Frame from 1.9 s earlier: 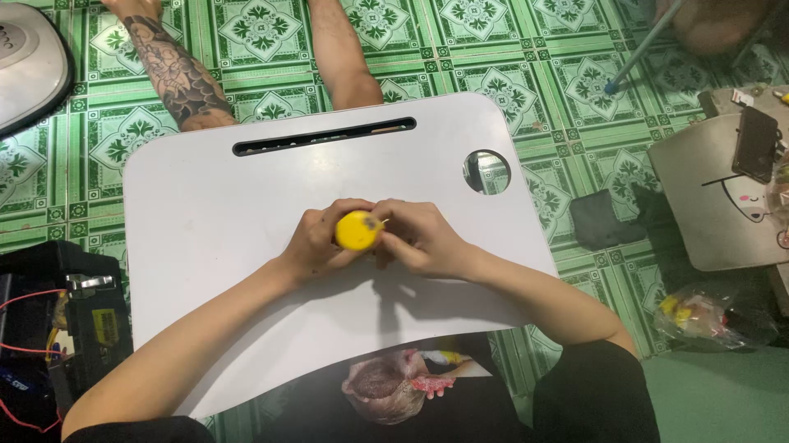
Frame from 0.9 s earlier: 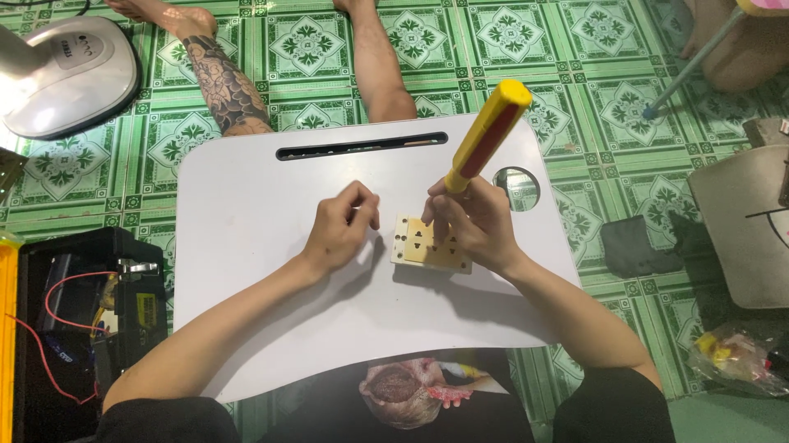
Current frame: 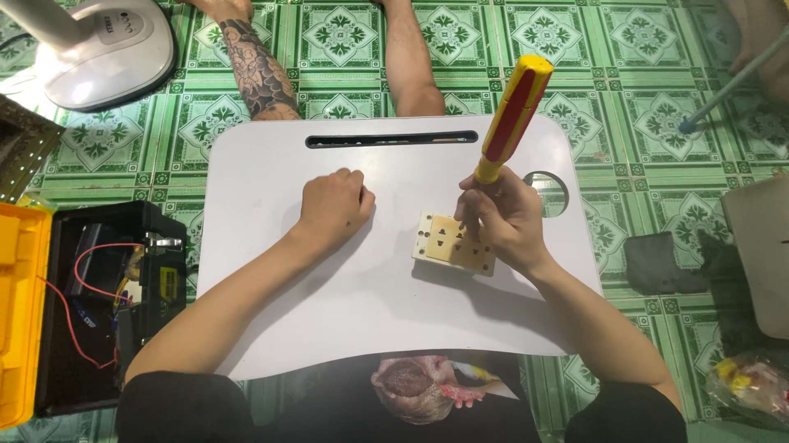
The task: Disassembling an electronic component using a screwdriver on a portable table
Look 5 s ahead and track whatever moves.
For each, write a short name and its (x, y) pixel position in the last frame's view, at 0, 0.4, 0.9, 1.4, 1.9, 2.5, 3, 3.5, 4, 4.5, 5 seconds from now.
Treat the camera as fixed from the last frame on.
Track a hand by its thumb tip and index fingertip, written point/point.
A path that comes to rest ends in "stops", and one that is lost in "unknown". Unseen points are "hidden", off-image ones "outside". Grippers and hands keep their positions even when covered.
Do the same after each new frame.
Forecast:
yellow and red screwdriver: (505, 133) (508, 130) (548, 118) (543, 120) (542, 112) (544, 113) (540, 114) (565, 104) (583, 108) (588, 124) (561, 129)
left hand: (362, 188)/(353, 199) (359, 186)/(354, 182) (350, 186)/(353, 183) (342, 186)/(354, 180) (343, 183)/(347, 183) (338, 187)/(344, 187) (323, 192)/(332, 192) (333, 194)/(335, 188) (437, 270)/(455, 231) (429, 247)/(438, 250) (432, 263)/(430, 213)
right hand: (471, 193)/(461, 190) (473, 190)/(463, 186) (501, 170)/(492, 165) (500, 171)/(490, 165) (500, 168)/(491, 164) (498, 166)/(488, 162) (495, 169)/(486, 163) (513, 157)/(505, 150) (520, 152)/(514, 145) (519, 149)/(536, 119) (496, 160)/(508, 128)

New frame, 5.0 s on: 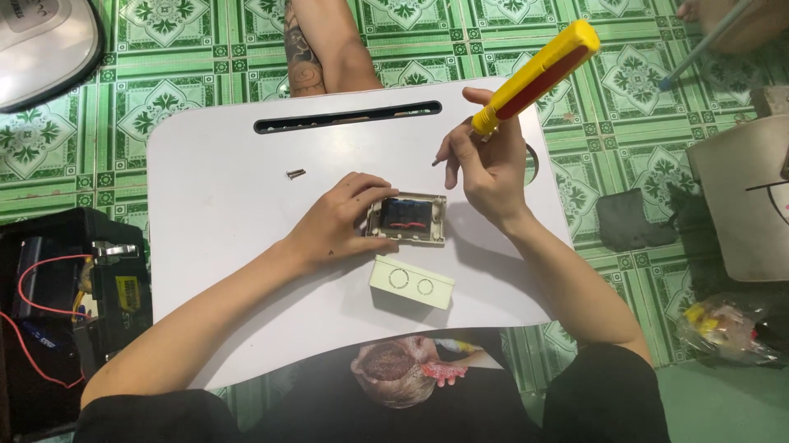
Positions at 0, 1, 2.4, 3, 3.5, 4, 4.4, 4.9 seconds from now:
yellow and red screwdriver: (523, 91) (510, 108) (485, 124) (486, 126) (488, 126) (486, 124) (484, 125) (477, 126)
cream socket faceplate: (407, 218) (386, 189) stops
cream plastic back box: (412, 283) (412, 287) (405, 280) (405, 280) (405, 280) (405, 280) (405, 280) (393, 271)
left hand: (401, 247)/(395, 193) (389, 308)/(406, 257) (329, 195)/(340, 151) (295, 196)/(306, 198) (293, 200)/(303, 195) (297, 195)/(311, 189) (402, 292)/(400, 291) (383, 300)/(429, 245)
right hand: (457, 132)/(466, 94) (490, 139)/(454, 117) (458, 156)/(433, 139) (457, 157)/(433, 144) (462, 157)/(434, 145) (461, 158)/(433, 145) (459, 158)/(433, 146) (448, 162)/(426, 148)

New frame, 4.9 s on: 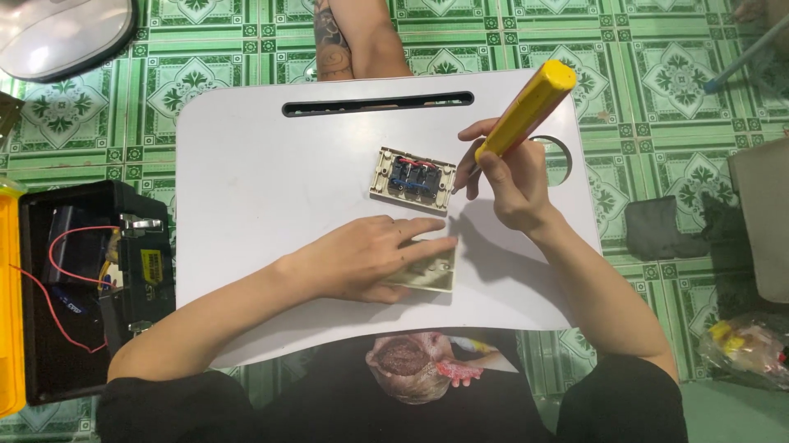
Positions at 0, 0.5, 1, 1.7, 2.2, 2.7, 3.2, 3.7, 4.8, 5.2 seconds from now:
yellow and red screwdriver: (518, 118) (519, 121) (499, 130) (479, 131) (464, 147) (474, 151) (459, 141) (458, 128) (465, 118) (462, 132)
cream plastic back box: (417, 265) (320, 218) (286, 149) stops
left hand: (403, 293)/(456, 240) (320, 244)/(350, 192) (307, 178)/(341, 121) (408, 210)/(434, 183) (403, 211)/(427, 180) stops
right hand: (484, 155)/(461, 139) (488, 155)/(464, 139) (467, 160)/(450, 146) (448, 162)/(441, 144) (439, 175)/(437, 150) (445, 171)/(440, 147) (427, 186)/(429, 161) (444, 163)/(423, 155) (431, 176)/(422, 143) (433, 184)/(425, 145)

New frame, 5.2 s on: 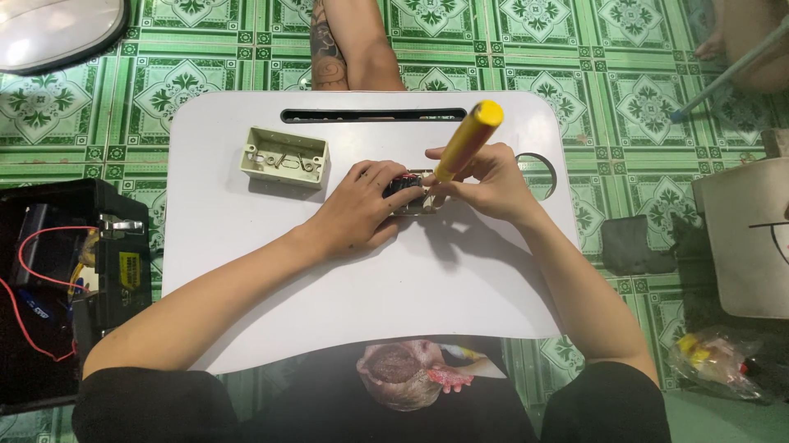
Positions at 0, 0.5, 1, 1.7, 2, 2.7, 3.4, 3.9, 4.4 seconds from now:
yellow and red screwdriver: (462, 145) (465, 139) (467, 134) (484, 227) (434, 295) (420, 293) (469, 144) (454, 150) (441, 150)
left hand: (400, 220)/(422, 192) (400, 220)/(423, 191) (400, 220)/(420, 191) (421, 229)/(412, 191) (419, 212)/(420, 199) (415, 209)/(416, 193) (406, 203)/(408, 195) stops
right hand: (431, 194)/(426, 157) (432, 190)/(420, 154) (433, 186)/(429, 156) (430, 192)/(414, 184) (436, 195)/(421, 207) (417, 231)/(417, 239) (421, 182)/(429, 175) stops

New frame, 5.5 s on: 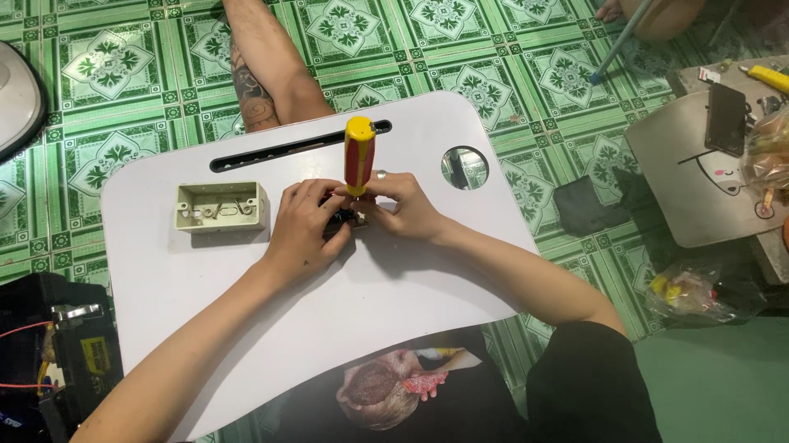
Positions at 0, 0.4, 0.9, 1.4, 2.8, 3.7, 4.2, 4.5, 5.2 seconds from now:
yellow and red screwdriver: (359, 159) (357, 177) (349, 175) (342, 185) (373, 153) (392, 135) (391, 136) (399, 137) (385, 138)
cream socket faceplate: (338, 214) (337, 216) (337, 214) (338, 215) (332, 209) (325, 218) (324, 219) (318, 224) (318, 224)
left hand: (349, 224)/(347, 208) (347, 224)/(346, 208) (348, 222)/(344, 211) (349, 224)/(340, 218) (352, 224)/(349, 208) (354, 220)/(348, 216) (351, 215)/(343, 211) (296, 188)/(298, 193) (297, 200)/(299, 195)
right hand: (350, 204)/(341, 195) (348, 211)/(350, 202) (351, 210)/(347, 197) (351, 210)/(344, 203) (355, 198)/(346, 192) (365, 189)/(357, 179) (364, 189)/(357, 177) (365, 189)/(358, 176) (359, 197)/(355, 161)

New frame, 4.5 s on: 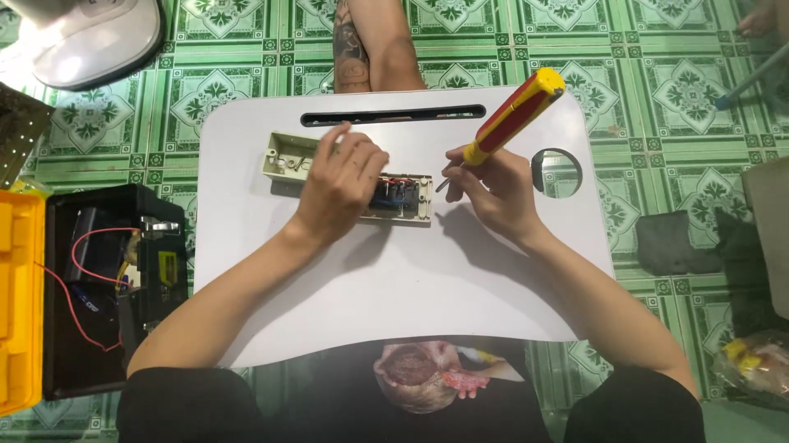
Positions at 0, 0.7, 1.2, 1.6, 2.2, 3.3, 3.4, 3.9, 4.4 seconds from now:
yellow and red screwdriver: (504, 124) (491, 122) (494, 129) (481, 152) (464, 164) stops
cream socket faceplate: (393, 198) (393, 198) (403, 195) (413, 193) stops
left hand: (380, 157)/(381, 161) (378, 168)/(382, 164) (411, 210)/(424, 184) (428, 209)/(418, 189) (428, 202)/(429, 188) stops
right hand: (451, 172)/(447, 157) (444, 180)/(450, 141) (447, 176)/(451, 145) (440, 182)/(448, 156) (434, 190)/(442, 172) (435, 186)/(443, 176) (435, 186)/(441, 173) (433, 188)/(441, 173) (428, 200)/(442, 169)

